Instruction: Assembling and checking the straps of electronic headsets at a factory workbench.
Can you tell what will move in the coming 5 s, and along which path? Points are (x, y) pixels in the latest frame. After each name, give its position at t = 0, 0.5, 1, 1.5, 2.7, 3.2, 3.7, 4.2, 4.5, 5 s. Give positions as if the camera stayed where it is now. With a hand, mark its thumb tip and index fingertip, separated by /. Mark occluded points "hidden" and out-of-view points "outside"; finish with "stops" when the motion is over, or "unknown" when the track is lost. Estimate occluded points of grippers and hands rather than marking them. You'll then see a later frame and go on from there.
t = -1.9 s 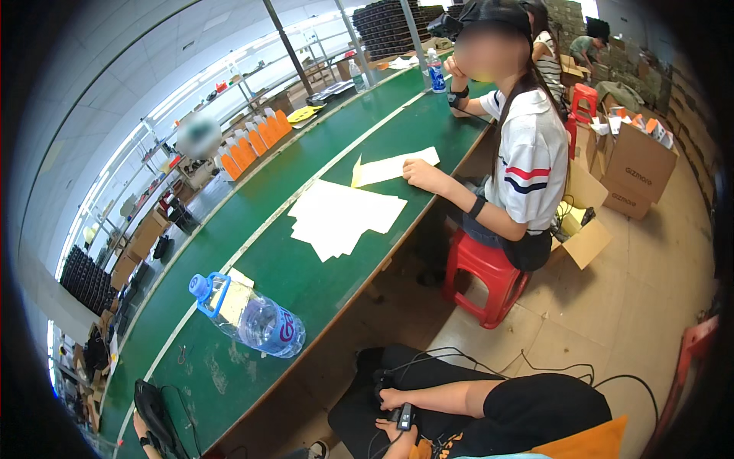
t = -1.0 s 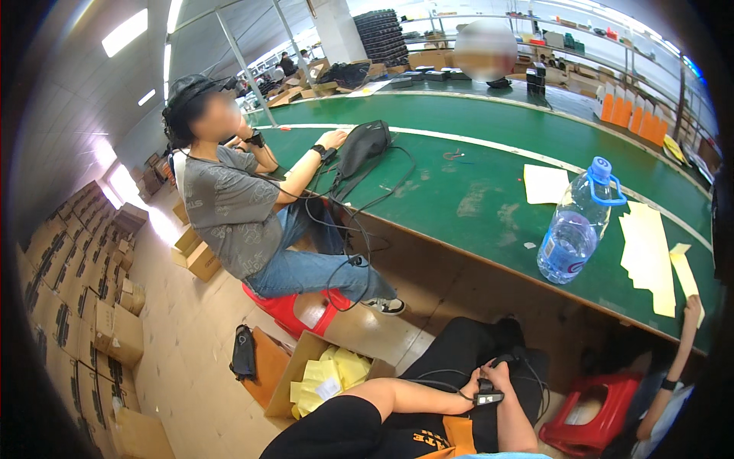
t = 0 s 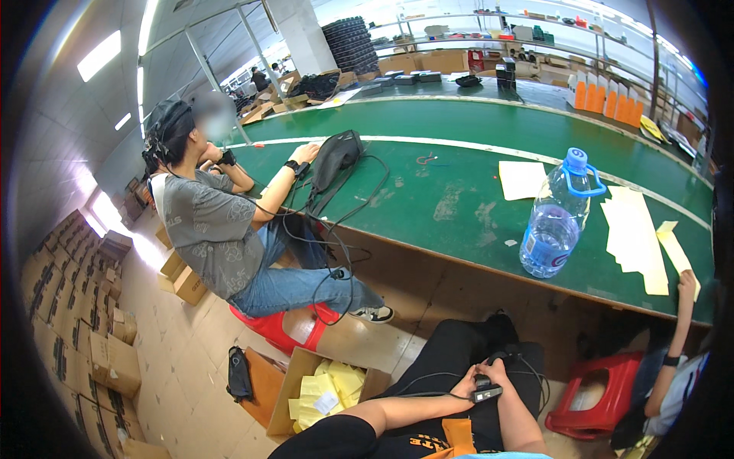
black wrist camera with strap and cable: (485, 391) (487, 392) (486, 392) (484, 392) (439, 344) (471, 351) stops
black wrist camera with strap and cable: (501, 357) (502, 357) (500, 357) (500, 357) (555, 371) (558, 369) (561, 366) (564, 364) (550, 361) (555, 366)
left hand: (477, 375)/(490, 363) (481, 391)/(489, 376) unknown
right hand: (477, 366)/(481, 367) (476, 365)/(479, 367) (477, 366)/(479, 368) (477, 366)/(479, 369) (531, 372)/(533, 365) (532, 364)/(538, 358) (528, 364)/(534, 356) (531, 367)/(537, 359) (524, 357)/(530, 351) (531, 366)/(534, 361)

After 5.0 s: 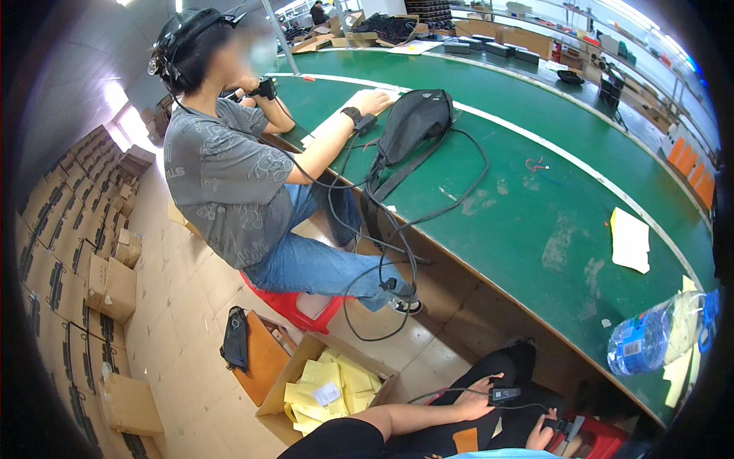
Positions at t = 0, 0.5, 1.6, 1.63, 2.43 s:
black wrist camera with strap and cable: (503, 395) (503, 394) (504, 422) (502, 426) (502, 437)
black wrist camera with strap and cable: (563, 426) (558, 425) outside outside outside
left hand: (495, 402)/(505, 391) (493, 400)/(505, 387) (515, 449)/(525, 436) (513, 453)/(524, 440) (497, 446)/(484, 454)
right hand: (543, 417)/(547, 412) (540, 415)/(542, 414) (488, 457)/(500, 448) outside/(500, 451) outside

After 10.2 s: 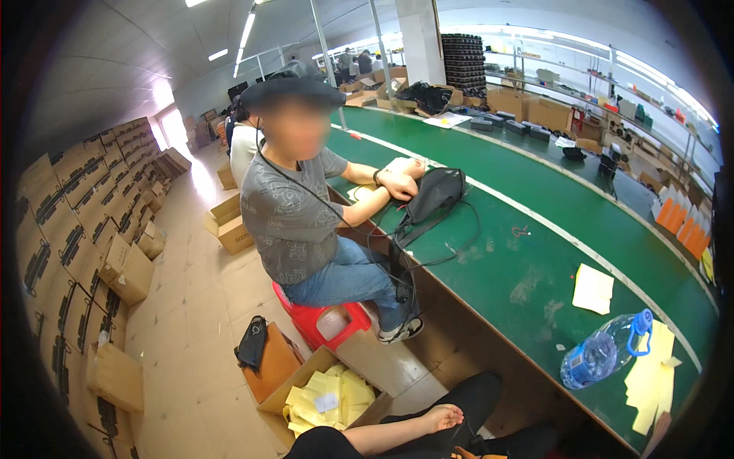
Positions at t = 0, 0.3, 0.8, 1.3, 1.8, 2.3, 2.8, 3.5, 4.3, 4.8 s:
left hand: (453, 416)/(460, 412) (453, 415)/(462, 411) (453, 417)/(461, 412) (454, 412)/(461, 412) (456, 415)/(463, 412) (459, 415)/(465, 415) (462, 427)/(467, 428) (458, 452)/(461, 455) (467, 444)/(472, 443) (462, 458)/(470, 452)
right hand: (484, 436)/(478, 434) (488, 437)/(483, 435) (483, 445)/(478, 444) (483, 440)/(479, 440) (481, 439)/(478, 440) (476, 443)/(472, 443) outside outside outside outside

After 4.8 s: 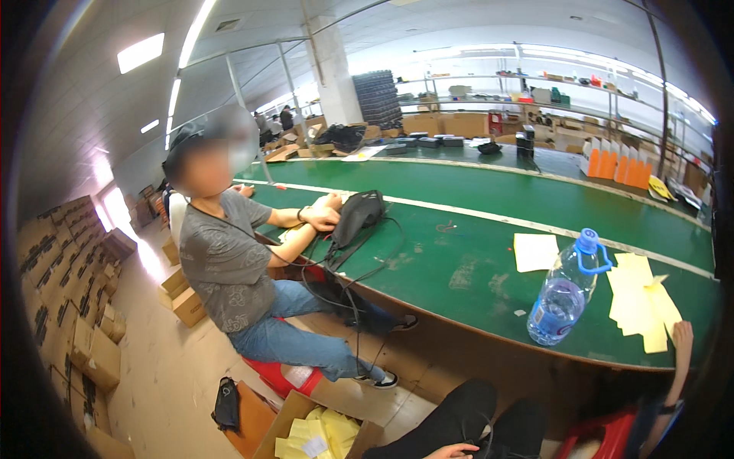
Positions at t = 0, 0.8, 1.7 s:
black wrist camera with strap and cable: hidden (485, 451) (468, 451)
black wrist camera with strap and cable: hidden (503, 453) (488, 456)
left hand: (470, 457)/(477, 449) (475, 456)/(478, 458) (466, 437)/(473, 434)
right hand: outside outside/(483, 458) (511, 443)/(507, 443)

